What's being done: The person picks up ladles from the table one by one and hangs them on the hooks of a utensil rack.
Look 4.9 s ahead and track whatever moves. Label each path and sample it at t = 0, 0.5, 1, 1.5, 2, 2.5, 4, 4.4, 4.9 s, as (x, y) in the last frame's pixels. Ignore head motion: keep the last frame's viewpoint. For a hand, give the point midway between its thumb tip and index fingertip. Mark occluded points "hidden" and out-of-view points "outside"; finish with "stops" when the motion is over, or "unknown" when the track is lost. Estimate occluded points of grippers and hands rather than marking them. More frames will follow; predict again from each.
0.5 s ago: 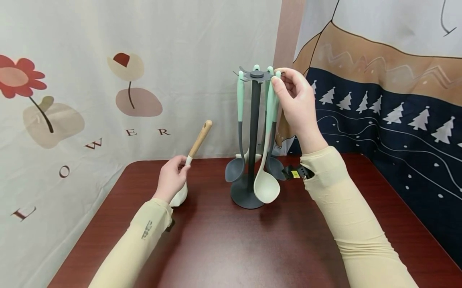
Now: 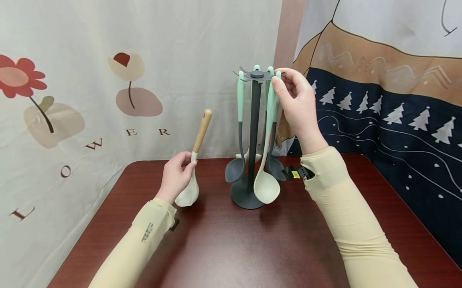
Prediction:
white ladle with wooden handle: (194, 157) (201, 150) (205, 146) (215, 141) (226, 139) (231, 139) (239, 140) stops
left hand: (189, 161) (196, 155) (201, 151) (212, 148) (222, 145) (227, 146) (235, 146) (233, 145) (226, 146)

